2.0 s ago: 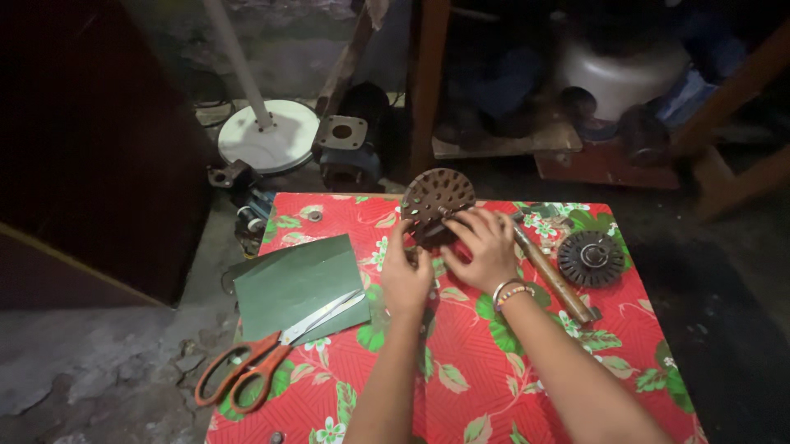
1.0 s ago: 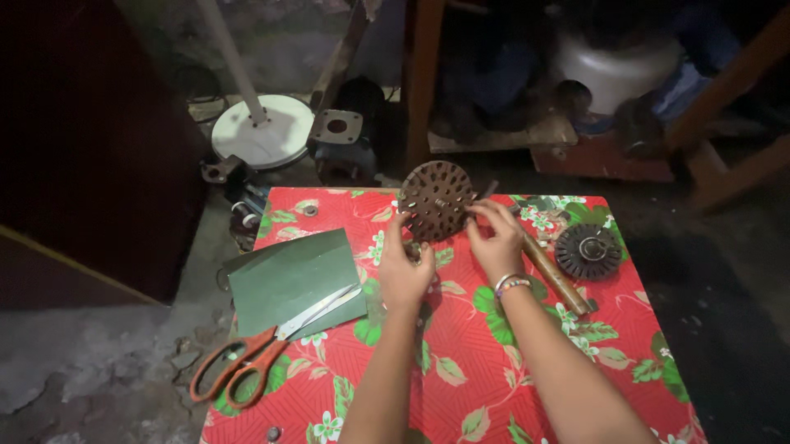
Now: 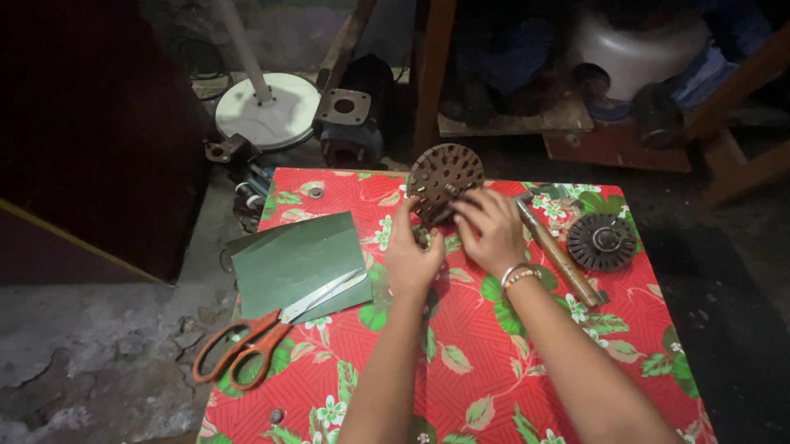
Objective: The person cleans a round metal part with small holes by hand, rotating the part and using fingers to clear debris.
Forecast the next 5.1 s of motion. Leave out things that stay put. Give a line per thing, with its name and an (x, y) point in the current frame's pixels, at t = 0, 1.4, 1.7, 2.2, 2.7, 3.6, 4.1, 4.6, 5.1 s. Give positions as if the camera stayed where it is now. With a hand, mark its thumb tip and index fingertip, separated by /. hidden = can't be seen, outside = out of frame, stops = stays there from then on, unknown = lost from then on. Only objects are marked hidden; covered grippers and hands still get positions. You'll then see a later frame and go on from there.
right hand: (458, 219)/(455, 204) (460, 222)/(458, 195) (466, 220)/(460, 197) (477, 215)/(471, 197) (471, 213)/(470, 195) (479, 215)/(479, 194) (478, 209)/(482, 188) (467, 221)/(467, 199) (478, 226)/(469, 198)

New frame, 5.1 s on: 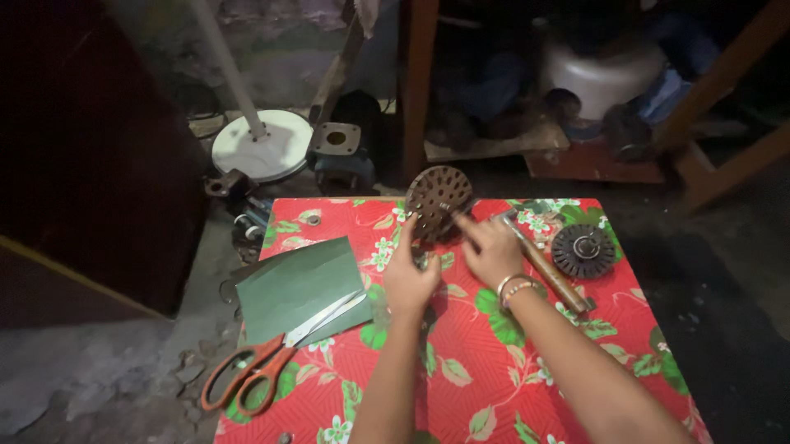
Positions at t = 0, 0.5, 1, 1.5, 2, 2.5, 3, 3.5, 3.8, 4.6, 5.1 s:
left hand: (435, 255)/(409, 214) (433, 256)/(408, 215) (436, 262)/(408, 220) (435, 253)/(410, 211) (437, 253)/(408, 212) (432, 251)/(405, 214) (415, 253)/(408, 208) (407, 256)/(385, 211) (422, 240)/(392, 211) (406, 236)/(399, 229) (409, 229)/(395, 210)
right hand: (467, 241)/(456, 216) (472, 232)/(471, 202) (468, 232)/(466, 205) (464, 232)/(468, 204) (461, 238)/(458, 221) (459, 238)/(457, 224) (457, 237)/(458, 228) stops

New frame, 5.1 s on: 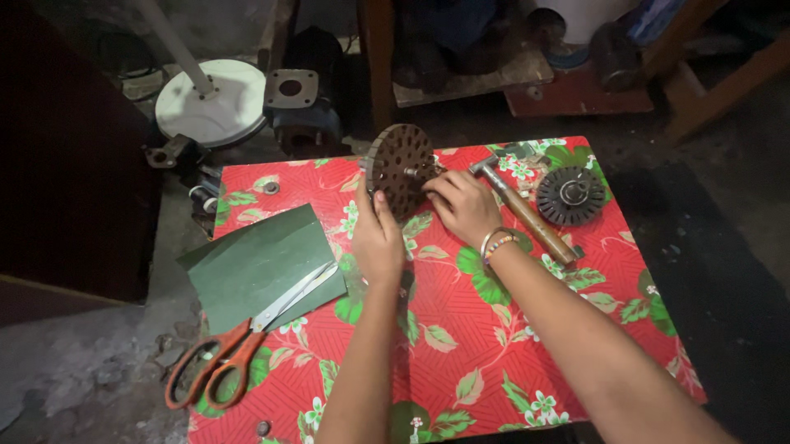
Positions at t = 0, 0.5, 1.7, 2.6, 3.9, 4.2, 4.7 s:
right hand: (431, 196)/(429, 189) (419, 201)/(410, 179) (423, 198)/(419, 176) (412, 199)/(404, 168) (406, 210)/(400, 197) (413, 211)/(399, 205) (417, 208)/(407, 202)

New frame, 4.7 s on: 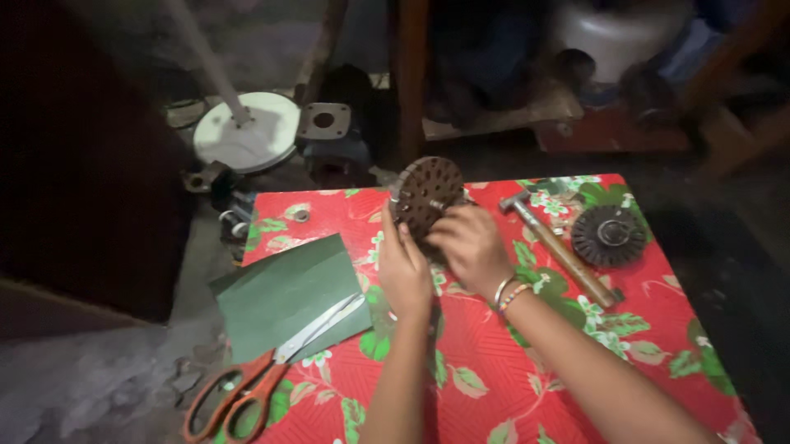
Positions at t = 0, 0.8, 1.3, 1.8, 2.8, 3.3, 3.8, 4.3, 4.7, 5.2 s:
left hand: (404, 227)/(385, 201) (409, 231)/(384, 201) (417, 229)/(386, 198) (406, 221)/(381, 192) (409, 222)/(382, 187) (408, 223)/(376, 186) (410, 227)/(380, 188) stops
right hand: (444, 245)/(434, 238) (457, 247)/(445, 243) (464, 234)/(448, 218) (467, 230)/(455, 205) (458, 240)/(443, 226) (460, 229)/(452, 223) (458, 233)/(452, 223) (447, 251)/(435, 229) (460, 227)/(457, 203) (465, 224)/(461, 204)

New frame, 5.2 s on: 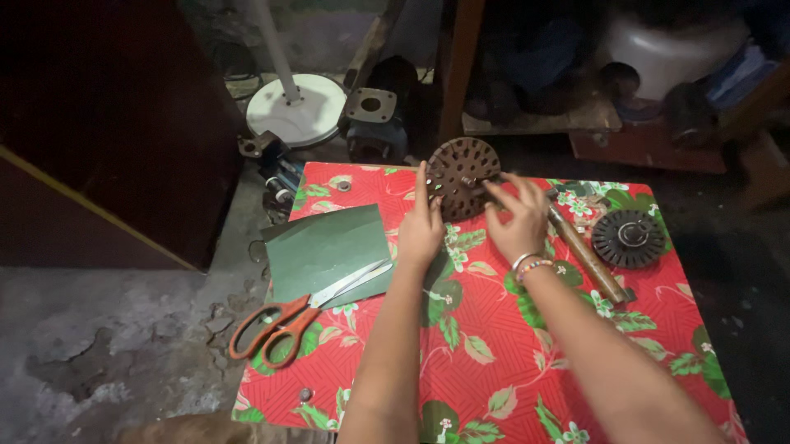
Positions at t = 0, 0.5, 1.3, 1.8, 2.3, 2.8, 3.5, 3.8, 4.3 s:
right hand: (488, 204)/(486, 186) (487, 204)/(486, 184) (478, 221)/(464, 200) (488, 208)/(484, 183) (485, 207)/(480, 179) (483, 207)/(480, 184) (481, 202)/(478, 181) (468, 224)/(457, 206) (470, 215)/(463, 194)

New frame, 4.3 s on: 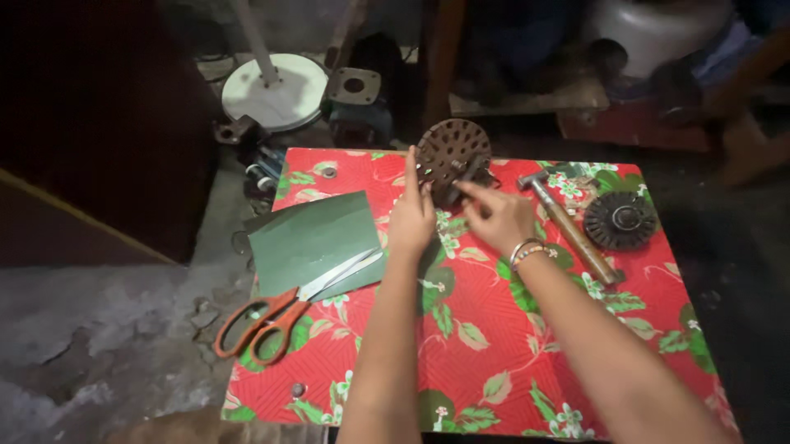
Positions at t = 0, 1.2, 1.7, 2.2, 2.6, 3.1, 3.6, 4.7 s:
right hand: (467, 203)/(459, 182) (465, 206)/(458, 186) (468, 208)/(459, 188) (481, 199)/(470, 173) (484, 194)/(474, 177) (479, 197)/(468, 181) (481, 205)/(468, 184) (471, 210)/(470, 202)

